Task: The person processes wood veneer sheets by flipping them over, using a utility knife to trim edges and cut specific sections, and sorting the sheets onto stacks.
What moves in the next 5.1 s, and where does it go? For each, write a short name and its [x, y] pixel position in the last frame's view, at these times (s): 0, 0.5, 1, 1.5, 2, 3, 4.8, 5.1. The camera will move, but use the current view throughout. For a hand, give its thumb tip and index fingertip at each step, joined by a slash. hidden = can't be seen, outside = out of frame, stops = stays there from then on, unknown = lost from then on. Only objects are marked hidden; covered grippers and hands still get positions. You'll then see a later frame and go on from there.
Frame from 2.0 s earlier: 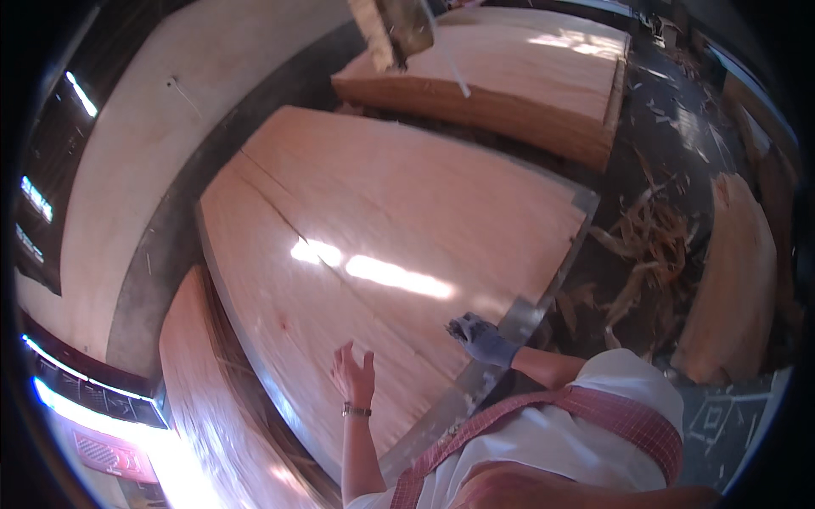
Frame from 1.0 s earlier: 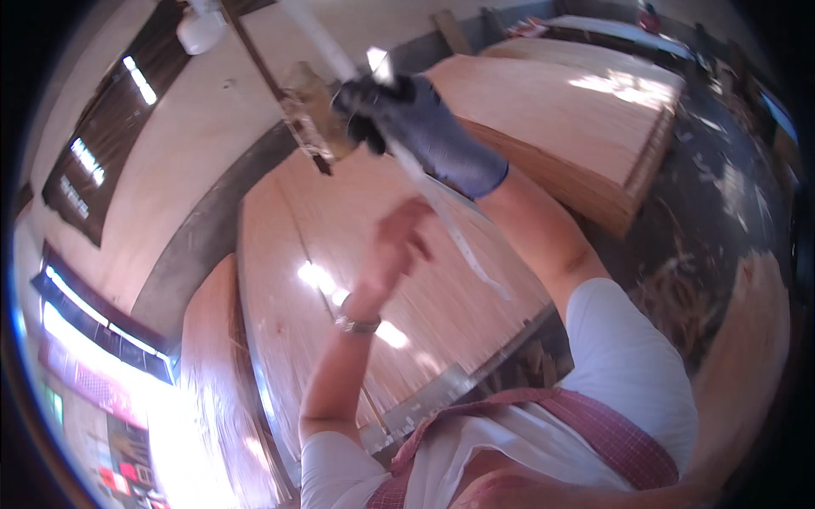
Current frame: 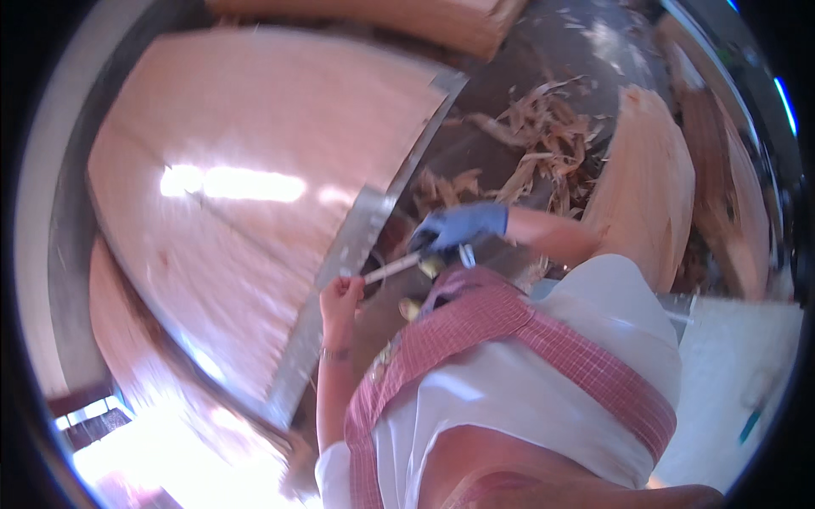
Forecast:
white tape strip: [390, 268] [390, 288] [356, 383] [354, 257] [394, 225] [328, 178] [376, 4] [305, 11]
utility knife: hidden hidden hidden hidden [343, 209] [227, 157] outside outside
left hand: [361, 281]/[361, 286] [364, 281]/[347, 292] [354, 464]/[353, 473] [329, 265]/[326, 273] [353, 241]/[332, 233] [234, 173]/[221, 168] [323, 93]/[304, 99] [324, 101]/[310, 113]
right hand: [429, 254]/[412, 249] [393, 266]/[387, 260] [379, 264]/[386, 259] [356, 242]/[356, 244] [345, 214]/[350, 211] [231, 165]/[237, 156] outside outside

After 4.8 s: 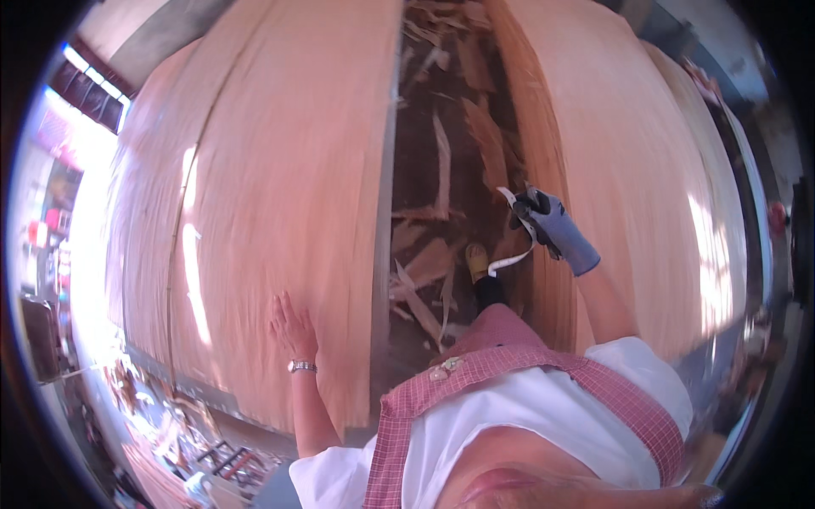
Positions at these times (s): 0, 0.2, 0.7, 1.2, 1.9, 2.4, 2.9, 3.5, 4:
white tape strip: [525, 248] [472, 121] [307, 64] [288, 79] [294, 35] [305, 29] outside outside outside
utility knife: [540, 219] [466, 89] [281, 43] [272, 60] [289, 21] [296, 21] outside outside outside
left hand: [302, 310]/[283, 293] [302, 310]/[284, 301] [245, 207]/[232, 213] [252, 74]/[248, 69] [264, 43]/[260, 39] [278, 29]/[276, 28] [285, 8]/[282, 5] outside outside
right hand: [517, 206]/[514, 206] [457, 95]/[457, 99] [266, 47]/[271, 52] [258, 66]/[261, 70] [276, 25]/[279, 28] [281, 26]/[287, 27] outside outside outside

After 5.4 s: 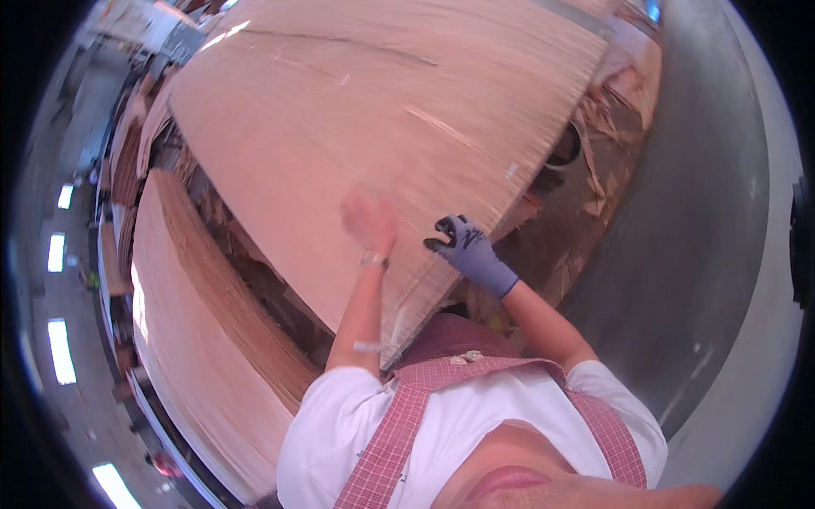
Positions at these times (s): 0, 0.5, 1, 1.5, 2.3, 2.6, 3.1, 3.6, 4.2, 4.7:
large wood veneer sheet: [363, 115] [363, 115] [363, 115] [363, 115] [363, 115] [363, 115] [342, 82] [366, 74] [378, 74] [352, 90]
long bamboo stick: [334, 39] [316, 27] [321, 52] [367, 84] [344, 79] [345, 74] [350, 45] [408, 51] [411, 44] [372, 51]
utility knife: [448, 232] [448, 67] [467, 110] [451, 113] [505, 125] [504, 120] [478, 63] [517, 77] [524, 75] [524, 80]
left hand: [381, 205]/[351, 199] [358, 271]/[326, 278] [445, 140]/[458, 138] [344, 305]/[327, 324] [342, 304]/[333, 315] [338, 289]/[333, 296] [326, 231]/[321, 242] [340, 238]/[337, 244] [347, 241]/[344, 247] [328, 259]/[318, 272]
right hand: [422, 243]/[436, 229] [422, 68]/[424, 65] [452, 115]/[453, 120] [446, 120]/[442, 111] [497, 134]/[505, 121] [498, 118]/[508, 109] [472, 73]/[479, 67] [493, 79]/[498, 76] [500, 76]/[504, 71] [492, 84]/[504, 71]

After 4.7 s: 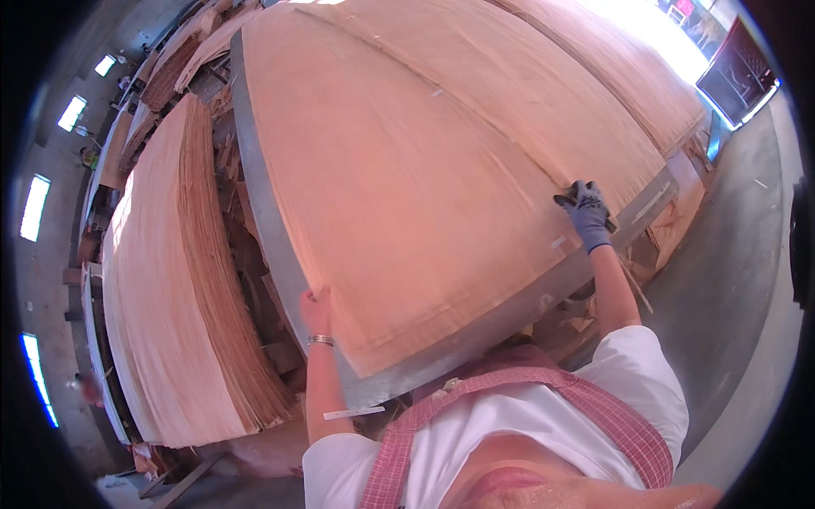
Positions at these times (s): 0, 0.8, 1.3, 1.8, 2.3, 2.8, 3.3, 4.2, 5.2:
large wood veneer sheet: [427, 134] [363, 166] [338, 104] [328, 65] [332, 46] [341, 55] [339, 55] [352, 74] [369, 97]
long bamboo stick: [465, 104] [521, 110] stops
utility knife: [592, 210] [358, 257] [355, 301] [304, 212] [292, 219] hidden hidden hidden [282, 227]
left hand: [327, 288]/[312, 293] [297, 286]/[303, 286] [305, 178]/[311, 181] [287, 114]/[293, 120] [273, 62]/[276, 68] [257, 87]/[260, 90] [255, 76]/[257, 81] [260, 73]/[262, 76] [254, 77]/[256, 80]
right hand: [561, 199]/[578, 192] [344, 273]/[360, 268] [336, 300]/[357, 289] [300, 202]/[303, 194] [296, 208]/[303, 202] [308, 255]/[319, 251] [320, 260]/[329, 266] [290, 253]/[297, 264] [286, 218]/[287, 229]

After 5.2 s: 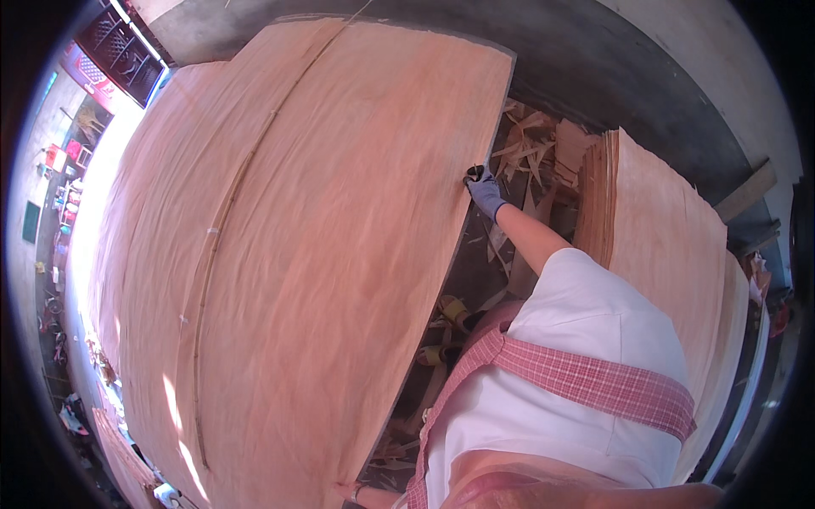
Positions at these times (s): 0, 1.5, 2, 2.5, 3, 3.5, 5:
large wood veneer sheet: [287, 248] [232, 387] stops
utility knife: [474, 176] [264, 454] outside outside outside outside [240, 484]
left hand: [328, 464]/[331, 461] outside outside outside outside outside [246, 504]/[237, 503]
right hand: [464, 177]/[471, 170] [268, 455]/[256, 454] outside outside outside outside [246, 486]/[241, 482]

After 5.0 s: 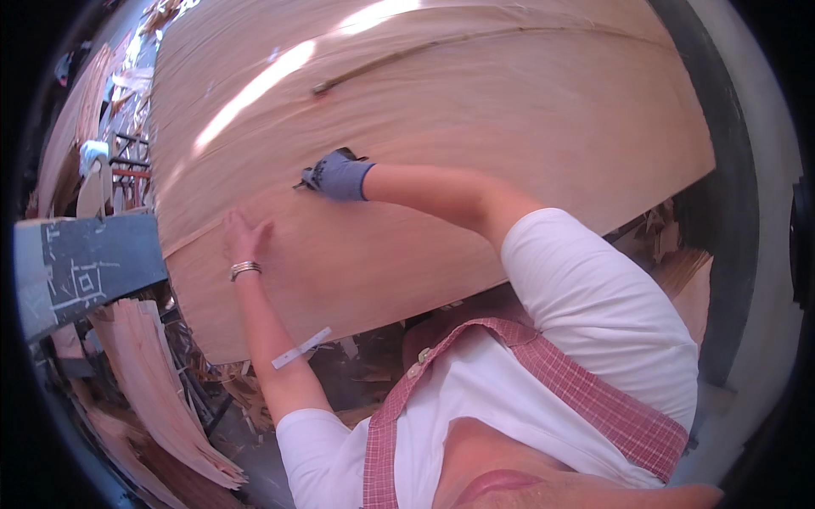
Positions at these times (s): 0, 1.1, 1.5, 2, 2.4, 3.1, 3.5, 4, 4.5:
utility knife: [309, 179] [638, 111] [670, 112] [705, 118] [685, 110] [725, 208] [681, 121] [704, 121] [717, 165]
thin veneer strip: hidden hidden hidden hidden [677, 111] [672, 137] [703, 136] [700, 144] hidden
thin veneer strip: hidden hidden hidden hidden hidden [662, 76] [662, 77] [649, 72] [740, 163]
left hand: [260, 221]/[239, 213] [629, 124]/[627, 114] [673, 133]/[669, 118] [668, 140]/[663, 121] [668, 139]/[663, 119] [672, 139]/[667, 117] [673, 137]/[667, 111] [673, 123]/[661, 105] [674, 95]/[660, 89]
right hand: [319, 188]/[312, 180] [643, 115]/[638, 111] [673, 115]/[669, 111] [703, 117]/[701, 115] [685, 112]/[685, 110] [722, 204]/[723, 204] [683, 124]/[679, 117] [709, 127]/[707, 126] [715, 168]/[714, 162]

